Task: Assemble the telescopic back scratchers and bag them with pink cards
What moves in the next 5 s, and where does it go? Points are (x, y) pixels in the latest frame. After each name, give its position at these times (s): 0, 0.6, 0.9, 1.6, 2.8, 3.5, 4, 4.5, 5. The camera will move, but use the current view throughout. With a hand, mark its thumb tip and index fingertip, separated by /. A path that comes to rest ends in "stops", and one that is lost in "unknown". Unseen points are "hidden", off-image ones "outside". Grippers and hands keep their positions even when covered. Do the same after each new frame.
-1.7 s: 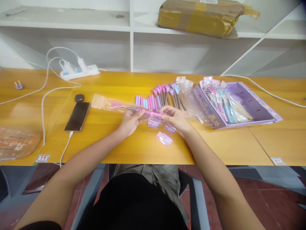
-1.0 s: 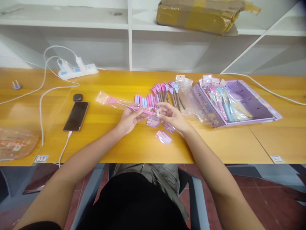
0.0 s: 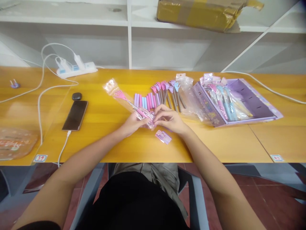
pink back scratcher: (134, 106) (135, 109) (137, 107) (153, 123) (141, 150) (143, 154) stops
clear plastic bag: (130, 104) (130, 106) (132, 103) (153, 122) (140, 148) (142, 152) stops
pink label card: hidden hidden hidden hidden (166, 117) (156, 114) (153, 115) (153, 117) (152, 118)
left hand: (152, 119)/(148, 115) (157, 127)/(153, 123) (157, 127)/(155, 123) (153, 126)/(152, 127) (145, 110)/(144, 118) (152, 122)/(150, 119) (153, 124)/(153, 119) stops
right hand: (154, 124)/(154, 122) (152, 121)/(153, 116) (153, 121)/(155, 118) (152, 121)/(153, 118) (163, 118)/(165, 106) (156, 114)/(163, 95) (154, 116)/(158, 100) (154, 117)/(157, 100) (154, 118)/(152, 106)

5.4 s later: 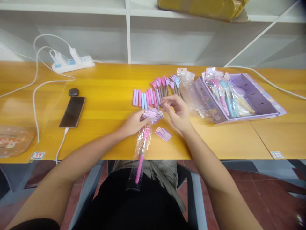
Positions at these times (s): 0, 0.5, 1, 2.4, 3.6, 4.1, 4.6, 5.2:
pink back scratcher: (142, 153) (142, 153) (142, 153) (142, 153) (143, 130) (275, 52) (220, 96) hidden
clear plastic bag: (142, 150) (141, 151) (141, 150) (141, 150) (143, 127) outside (218, 94) hidden
pink label card: (150, 114) (150, 114) (149, 117) (146, 117) (139, 97) outside hidden hidden
left hand: (151, 118)/(153, 113) (150, 118)/(150, 116) (150, 118)/(151, 116) (151, 121)/(150, 116) (145, 108)/(141, 102) (135, 98)/(139, 99) (133, 100)/(135, 100) (130, 102)/(129, 101)
right hand: (163, 105)/(162, 101) (158, 111)/(154, 106) (156, 112)/(153, 107) (153, 118)/(150, 115) (151, 117)/(149, 115) (243, 74)/(240, 70) (226, 98)/(229, 100) (162, 96)/(166, 100)

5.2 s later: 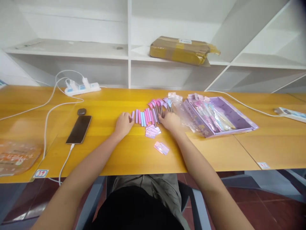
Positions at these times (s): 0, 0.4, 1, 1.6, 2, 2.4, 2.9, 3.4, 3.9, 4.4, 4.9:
purple handle grip: (133, 116) (129, 117) (143, 121) (142, 123) (142, 122) (142, 124) (143, 124) (140, 125) stops
purple claw telescopic rod: (166, 109) (167, 104) (169, 114) (170, 115) (169, 115) (169, 116) (169, 117) (166, 118) (165, 119) (164, 119) (161, 123)
left hand: (132, 119)/(131, 119) (130, 123)/(129, 121) (139, 125)/(140, 126) (139, 125)/(141, 127) (138, 125)/(144, 122) (139, 126)/(144, 123) (138, 128)/(146, 123) (136, 129)/(140, 121) (136, 130)/(140, 121) (136, 126)/(139, 122) (137, 130)/(140, 122)
right hand: (159, 114)/(162, 118) (165, 111)/(165, 115) (176, 105)/(171, 113) (175, 105)/(171, 114) (174, 105)/(169, 114) (172, 106)/(169, 114) (171, 107)/(168, 116) (167, 110)/(162, 118) (166, 110)/(162, 120) (189, 102)/(175, 108) (172, 107)/(166, 116)

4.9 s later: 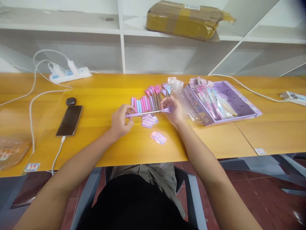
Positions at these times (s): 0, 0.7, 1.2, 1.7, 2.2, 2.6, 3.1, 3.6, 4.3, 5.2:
purple handle grip: (133, 115) (134, 118) (134, 119) (135, 120) (136, 113) (136, 126) (98, 124) (82, 135) (99, 136) (129, 139)
purple claw telescopic rod: (157, 112) (156, 115) (156, 117) (155, 118) (160, 108) (159, 123) (162, 125) (174, 140) (167, 138) (148, 140)
left hand: (131, 120)/(134, 112) (133, 122)/(135, 113) (133, 123)/(136, 114) (133, 125)/(137, 116) (139, 115)/(140, 114) (140, 128)/(135, 130) (106, 128)/(99, 129) (88, 136)/(80, 140) (98, 137)/(95, 137) (132, 144)/(125, 140)
right hand: (171, 94)/(164, 104) (169, 96)/(159, 107) (164, 100)/(154, 110) (162, 101)/(152, 110) (171, 101)/(164, 93) (164, 120)/(160, 119) (220, 127)/(207, 123) (256, 143)/(248, 137) (231, 145)/(219, 139) (154, 143)/(156, 143)

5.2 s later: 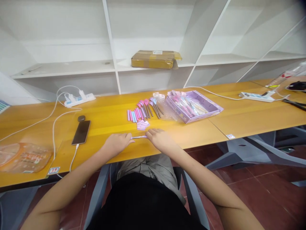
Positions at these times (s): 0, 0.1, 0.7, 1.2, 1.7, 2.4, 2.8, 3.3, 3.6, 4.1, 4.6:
purple handle grip: (129, 138) (128, 138) (115, 131) (96, 138) (104, 137) (132, 134) (131, 134) (104, 126) (91, 137) (93, 136) (95, 137)
purple claw telescopic rod: (143, 137) (143, 136) (145, 129) (152, 136) (155, 133) (144, 133) (144, 133) (141, 125) (146, 133) stops
left hand: (132, 141)/(126, 140) (130, 139)/(126, 139) (114, 131)/(112, 134) (96, 137)/(94, 141) (104, 136)/(103, 138) (129, 133)/(129, 136) (128, 134)/(128, 136) (104, 128)/(103, 130) (87, 137)/(88, 140) (91, 136)/(90, 141) (93, 136)/(93, 140)
right hand: (147, 137)/(149, 138) (147, 137)/(148, 137) (173, 129)/(169, 127) (202, 135)/(197, 132) unknown

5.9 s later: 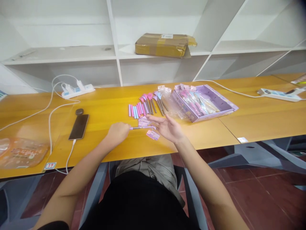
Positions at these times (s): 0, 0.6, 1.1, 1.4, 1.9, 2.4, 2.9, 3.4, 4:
purple handle grip: (129, 128) (127, 125) (115, 135) (129, 148) (119, 138) (127, 136) (101, 129) (132, 131) (128, 122)
purple claw telescopic rod: (144, 127) (142, 124) (124, 119) (94, 107) (98, 116) (141, 134) (155, 128) (145, 131) (137, 113)
left hand: (126, 129)/(125, 131) (124, 124)/(124, 127) (125, 133)/(118, 138) (148, 156)/(151, 138) (131, 129)/(134, 136) (132, 138)/(126, 138) (105, 129)/(101, 131) (133, 131)/(130, 132) (132, 122)/(129, 126)
right hand: (165, 113)/(149, 118) (159, 123)/(152, 121) (192, 150)/(153, 128) (201, 174)/(143, 148) (161, 164)/(143, 140) (149, 135)/(146, 135) (198, 127)/(196, 130) (150, 130)/(151, 131) (178, 109)/(179, 110)

